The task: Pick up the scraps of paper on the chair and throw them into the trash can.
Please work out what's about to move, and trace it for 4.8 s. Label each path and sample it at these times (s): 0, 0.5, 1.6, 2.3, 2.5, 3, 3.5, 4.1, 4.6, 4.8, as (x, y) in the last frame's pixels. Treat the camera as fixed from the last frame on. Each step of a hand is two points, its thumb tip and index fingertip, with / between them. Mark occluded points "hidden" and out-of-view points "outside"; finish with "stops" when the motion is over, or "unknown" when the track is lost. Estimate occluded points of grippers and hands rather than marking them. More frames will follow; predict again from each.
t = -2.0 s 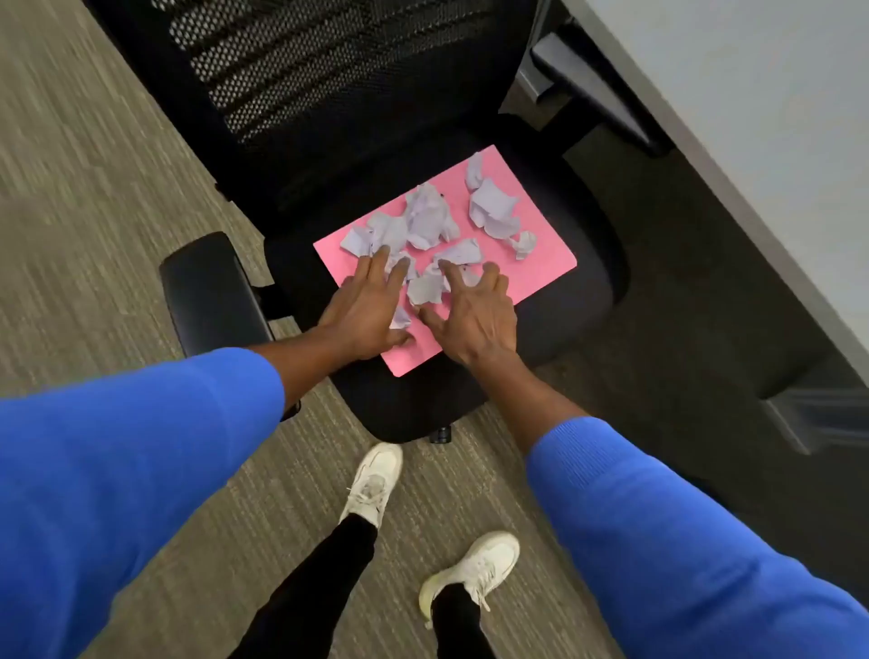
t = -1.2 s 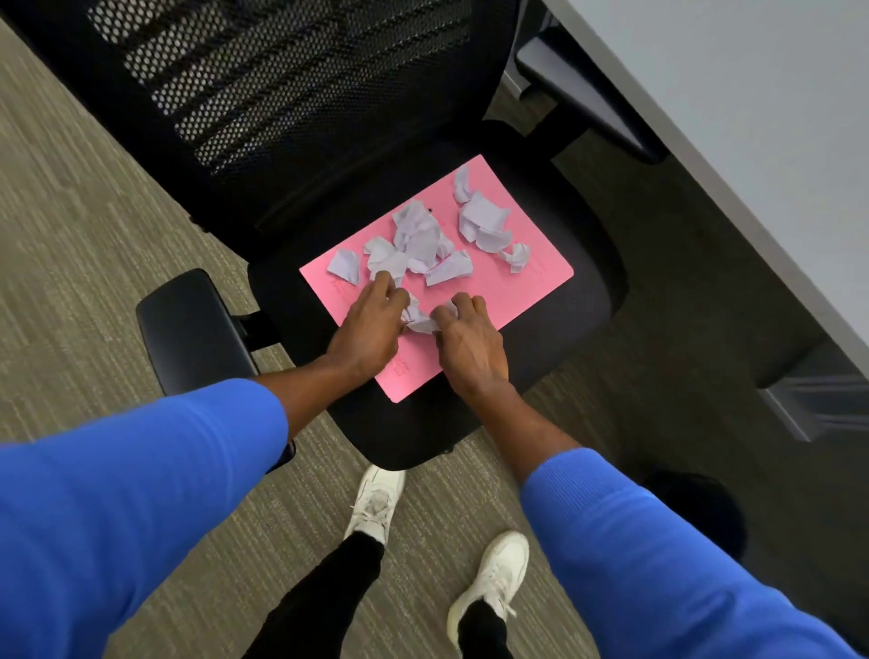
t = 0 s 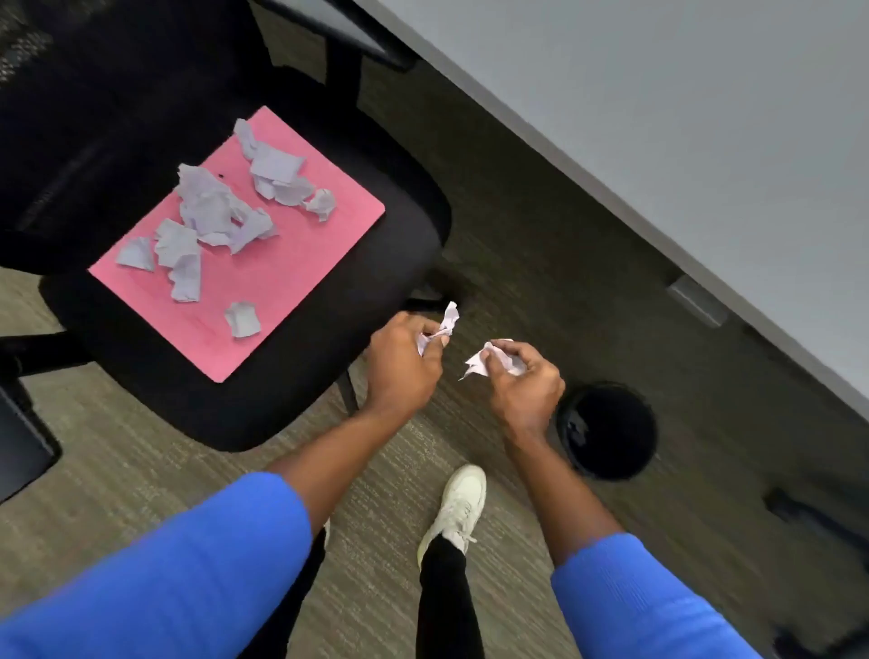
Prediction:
small white paper scrap: (441, 326) (595, 409) hidden hidden hidden hidden hidden hidden hidden hidden
crumpled white paper scrap: (492, 359) (618, 439) hidden hidden hidden hidden hidden hidden hidden hidden
bunch of white paper scraps: (186, 277) (186, 277) (186, 277) (186, 277) (186, 277) (186, 277) (198, 265) (198, 279) (279, 315) (365, 339)
small crumpled white paper scrap: (320, 204) (320, 204) (320, 204) (320, 204) (311, 211) (291, 229) (272, 245) (329, 263) (431, 333) (473, 357)
left hand: (442, 336)/(438, 335) (591, 418)/(587, 420) (536, 420)/(516, 425) (310, 279)/(263, 257) (287, 296)/(158, 244) (247, 306)/(149, 216) (214, 290)/(201, 249) (192, 290)/(202, 279) (275, 327)/(280, 317) (359, 353)/(365, 343)
right hand: (488, 350)/(493, 346) (621, 429)/(626, 429) (567, 396)/(573, 381) (312, 261)/(338, 205) (264, 252)/(288, 180) (218, 253)/(248, 189) (243, 253)/(256, 227) (296, 259)/(301, 250) (404, 325)/(408, 314) (451, 351)/(459, 340)

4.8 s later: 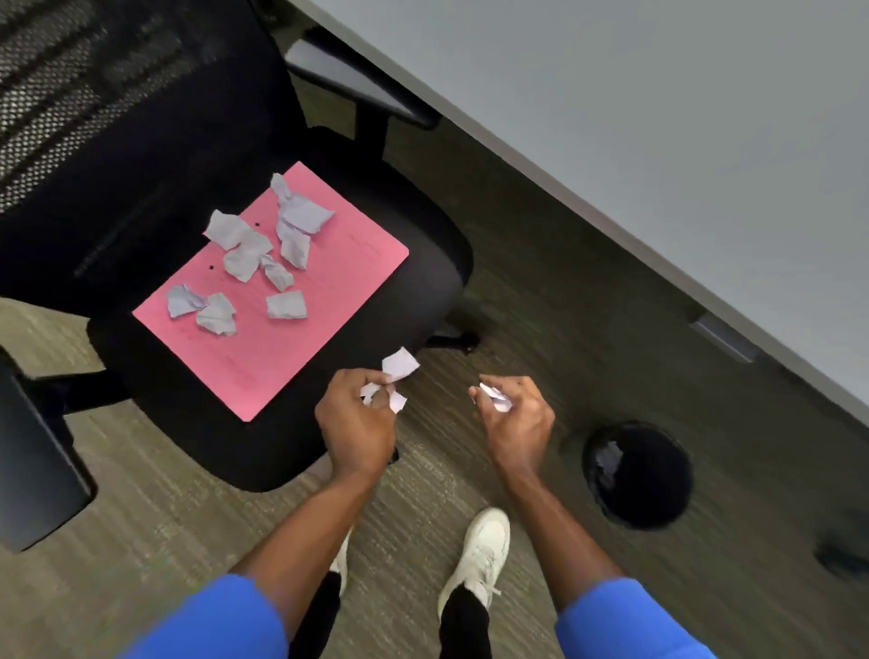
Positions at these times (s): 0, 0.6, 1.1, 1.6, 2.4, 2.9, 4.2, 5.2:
bunch of white paper scraps: (390, 379) (603, 436) (669, 478) hidden hidden hidden hidden hidden
small crumpled white paper scrap: (496, 397) (652, 477) (669, 493) hidden hidden hidden hidden hidden
bunch of white paper scraps: (202, 307) (202, 307) (202, 307) (202, 307) (202, 307) (202, 307) (230, 323) (381, 356)
bunch of white paper scraps: (266, 264) (266, 264) (266, 264) (266, 264) (266, 264) (266, 264) (258, 311) (453, 352)
left hand: (383, 393)/(390, 383) (588, 443)/(597, 438) (662, 475)/(650, 463) (639, 499)/(615, 499) (432, 381)/(421, 385) (273, 333)/(245, 302) (227, 334)/(226, 326) (383, 355)/(387, 350)
right hand: (475, 391)/(482, 380) (643, 469)/(651, 466) (687, 485)/(697, 482) (654, 489)/(666, 478) (455, 364)/(472, 329) (297, 343)/(307, 271) (272, 315)/(266, 297) (468, 376)/(458, 352)

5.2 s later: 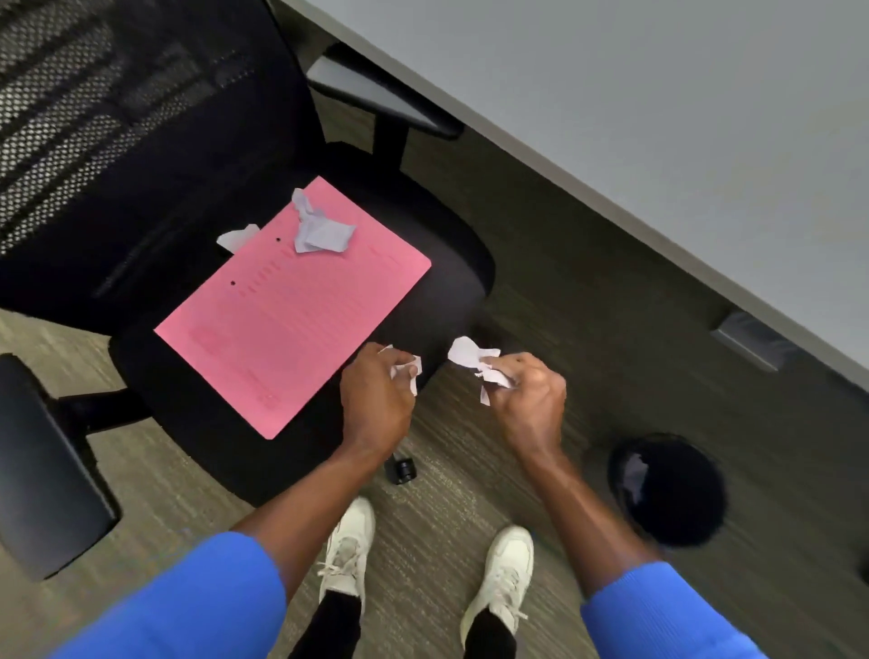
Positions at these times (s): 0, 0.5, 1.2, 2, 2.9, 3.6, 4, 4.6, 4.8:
bunch of white paper scraps: (406, 370) (594, 453) (684, 490) hidden hidden hidden hidden hidden hidden
bunch of white paper scraps: (479, 364) (664, 472) (713, 504) hidden hidden hidden hidden hidden hidden
folded white paper scraps: (319, 228) (319, 228) (319, 228) (319, 228) (319, 228) (319, 228) (296, 230) (323, 269) (375, 299)
left hand: (408, 368)/(411, 363) (602, 453)/(599, 450) (697, 495)/(680, 472) (661, 477)/(639, 470) (398, 313)/(394, 320) (229, 251)/(229, 214) (214, 257)/(225, 242) (240, 262)/(258, 262) (292, 286)/(309, 286)
right hand: (496, 388)/(484, 363) (673, 488)/(668, 467) (709, 509)/(718, 502) (671, 471)/(669, 479) (458, 334)/(469, 300) (299, 263)/(298, 191) (302, 252)/(275, 219) (321, 269)/(320, 261) (369, 307)/(368, 296)

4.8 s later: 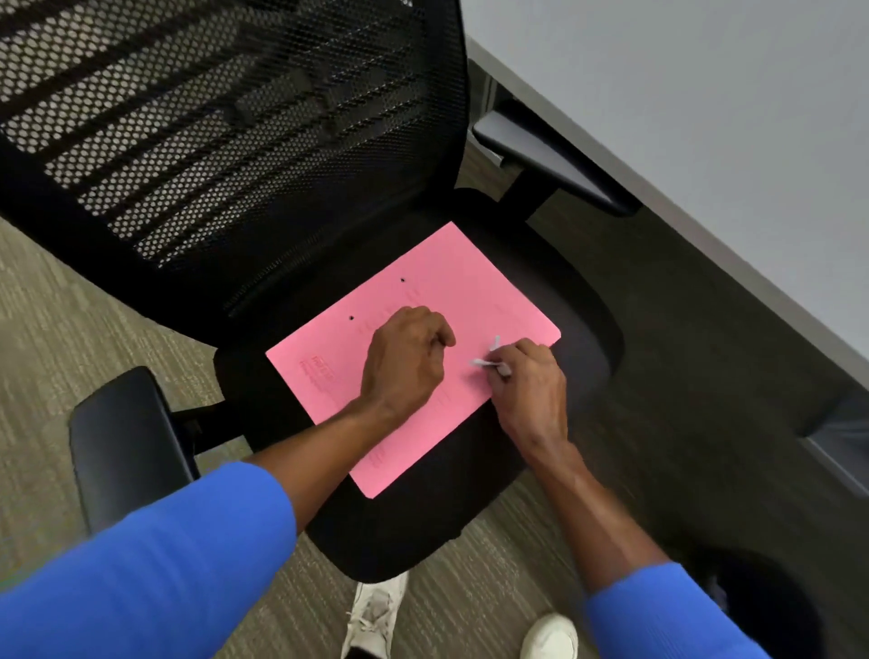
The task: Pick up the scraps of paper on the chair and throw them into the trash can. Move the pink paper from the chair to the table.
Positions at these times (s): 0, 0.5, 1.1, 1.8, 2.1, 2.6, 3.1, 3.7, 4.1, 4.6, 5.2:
pink paper folder: (413, 353) (413, 353) (413, 353) (413, 353) (413, 353) (413, 353) (413, 353) (415, 372) (448, 386) (633, 482) outside
folded white paper scraps: (493, 360) (648, 509) (778, 646) hidden hidden hidden hidden hidden hidden hidden hidden
left hand: (428, 339)/(445, 343) (597, 484)/(615, 487) (755, 608)/(762, 612) outside/(774, 635) (763, 635)/(742, 627) (629, 482)/(609, 480) (421, 336)/(401, 318) (375, 327)/(353, 308) (391, 325)/(377, 317) (590, 415)/(549, 370) outside
right hand: (493, 371)/(493, 358) (646, 519)/(647, 511) (780, 652)/(783, 649) outside/(846, 658) (792, 654)/(811, 640) (657, 535)/(672, 498) (494, 410)/(527, 389) (469, 410)/(513, 390) (518, 461)/(574, 402) outside unknown

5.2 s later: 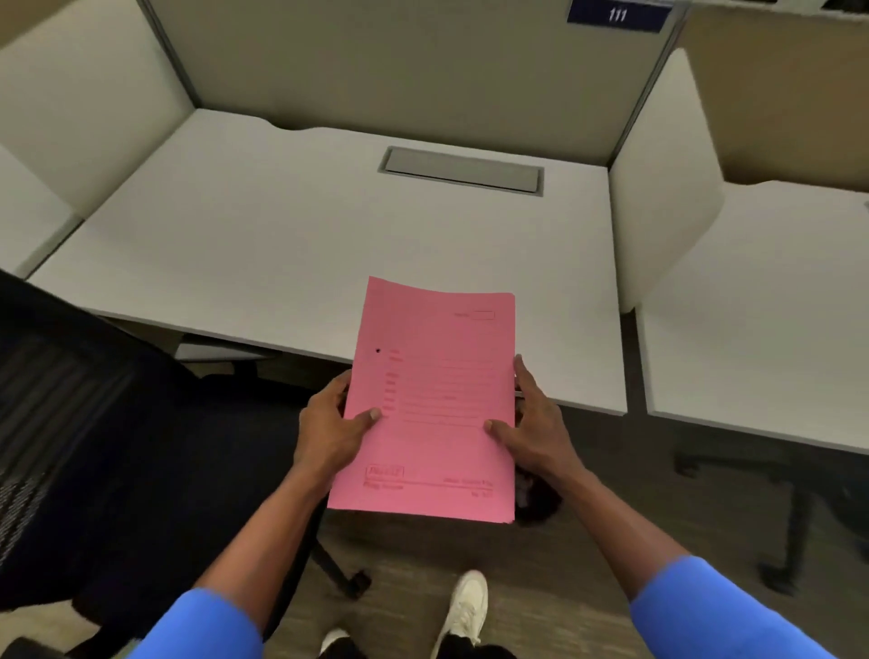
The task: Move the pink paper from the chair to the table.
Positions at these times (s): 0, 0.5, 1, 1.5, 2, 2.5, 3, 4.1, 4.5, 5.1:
pink paper folder: (430, 402) (429, 351) (382, 282) (359, 231) (357, 191) (350, 170) (346, 171) (348, 174) (348, 164) (342, 166)
left hand: (381, 409)/(364, 366) (371, 344)/(361, 308) (322, 272)/(324, 242) (298, 223)/(303, 197) (309, 179)/(305, 163) (309, 162)/(303, 150) (309, 160)/(301, 150) (325, 171)/(305, 153) (318, 170)/(302, 162) (306, 242)/(304, 250)
right hand: (478, 421)/(510, 351) (474, 369)/(507, 301) (407, 284)/(446, 233) (398, 240)/(414, 182) (391, 198)/(405, 149) (381, 176)/(388, 131) (375, 180)/(375, 150) (364, 182)/(373, 169) (364, 187)/(373, 167) (370, 246)/(368, 239)

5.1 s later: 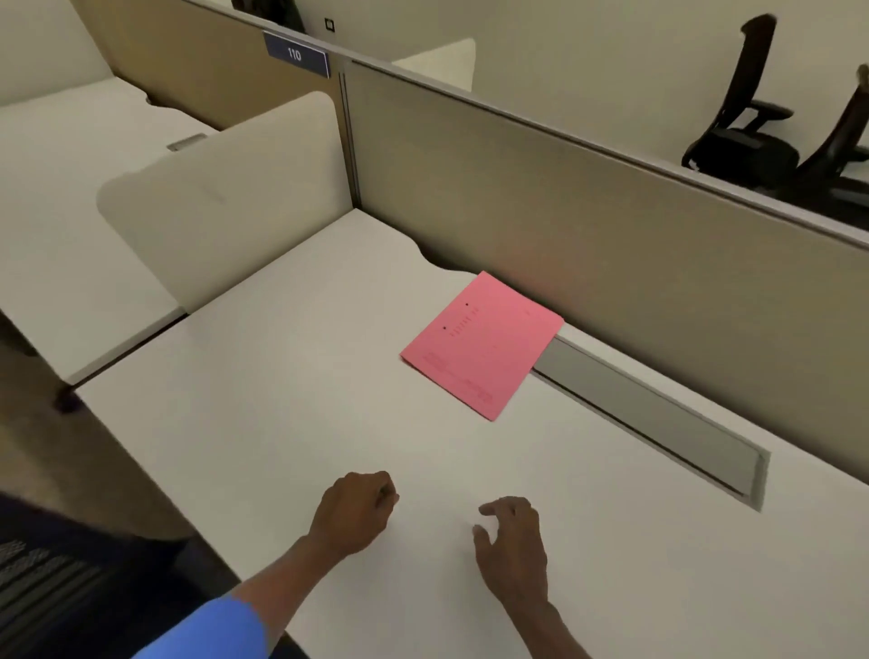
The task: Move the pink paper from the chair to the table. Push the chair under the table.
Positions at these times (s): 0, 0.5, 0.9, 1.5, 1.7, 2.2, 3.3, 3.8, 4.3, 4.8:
black mesh office chair: (88, 591) (88, 591) (88, 591) (88, 591) (88, 591) (88, 591) outside outside outside outside
left hand: (391, 492)/(385, 500) outside outside outside outside outside outside outside unknown
right hand: (477, 529)/(479, 512) outside outside outside outside outside outside outside outside outside

